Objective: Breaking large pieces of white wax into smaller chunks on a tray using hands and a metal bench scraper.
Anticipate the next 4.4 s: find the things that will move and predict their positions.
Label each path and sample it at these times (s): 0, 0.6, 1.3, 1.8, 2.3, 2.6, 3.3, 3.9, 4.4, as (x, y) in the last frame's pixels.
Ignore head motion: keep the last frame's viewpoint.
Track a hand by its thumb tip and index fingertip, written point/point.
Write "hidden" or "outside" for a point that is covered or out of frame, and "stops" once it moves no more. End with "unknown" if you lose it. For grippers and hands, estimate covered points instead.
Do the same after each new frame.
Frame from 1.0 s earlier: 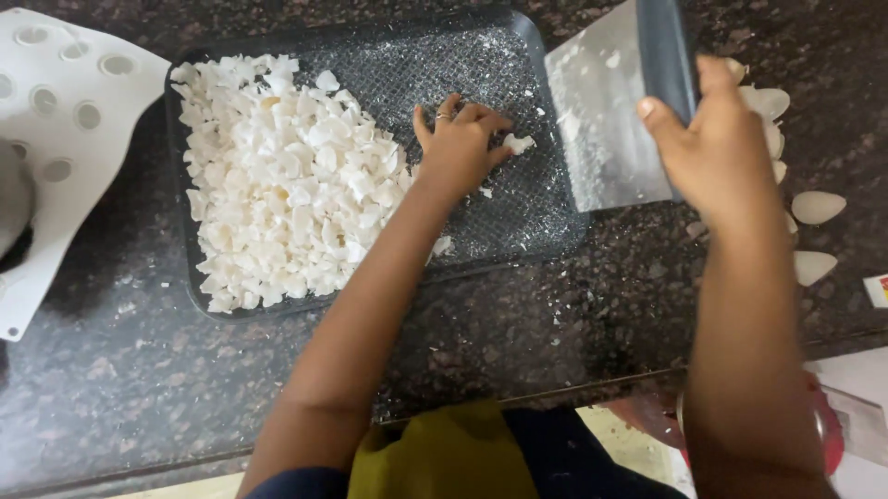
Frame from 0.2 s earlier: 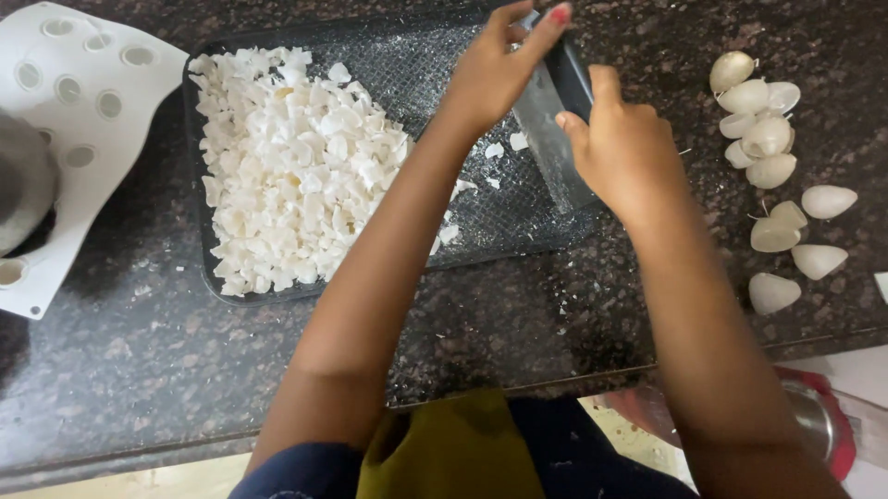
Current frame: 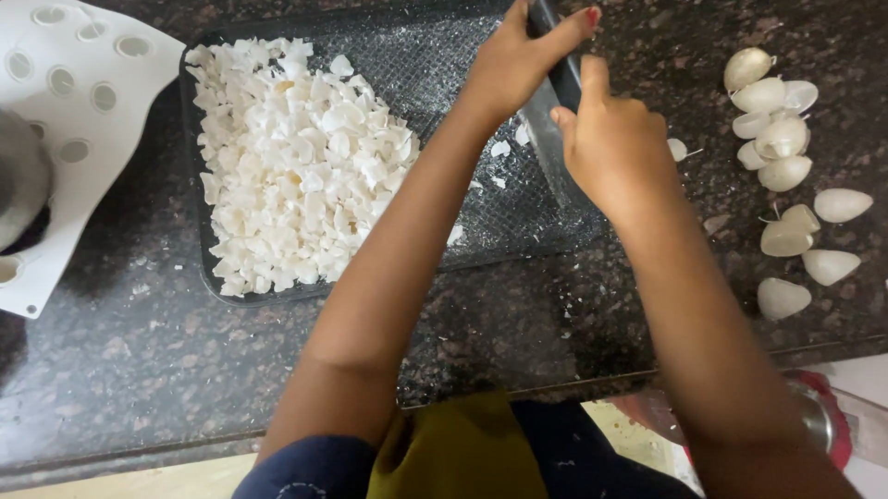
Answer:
metal bench scraper with dark handle: (555, 108) (551, 120) (624, 99) (635, 112) (590, 114) (583, 118) (535, 112) (507, 99) (478, 78)
small white wax chunk: (523, 134) (523, 134) (523, 134) (561, 135) (549, 154) (549, 154) (549, 154) hidden hidden
left hand: (592, 21)/(557, 24) (573, 16)/(529, 18) (520, 66)/(514, 51) (546, 144)/(544, 123) (521, 86)/(519, 47) (563, 33)/(539, 16) (533, 32)/(520, 59) (458, 27)/(454, 19) (396, 173)/(386, 151)
right hand: (557, 114)/(591, 70) (554, 105)/(587, 68) (642, 91)/(681, 52) (655, 109)/(698, 68) (601, 119)/(634, 75) (594, 126)/(626, 82) (545, 125)/(572, 89) (523, 104)/(544, 54) (489, 113)/(510, 68)

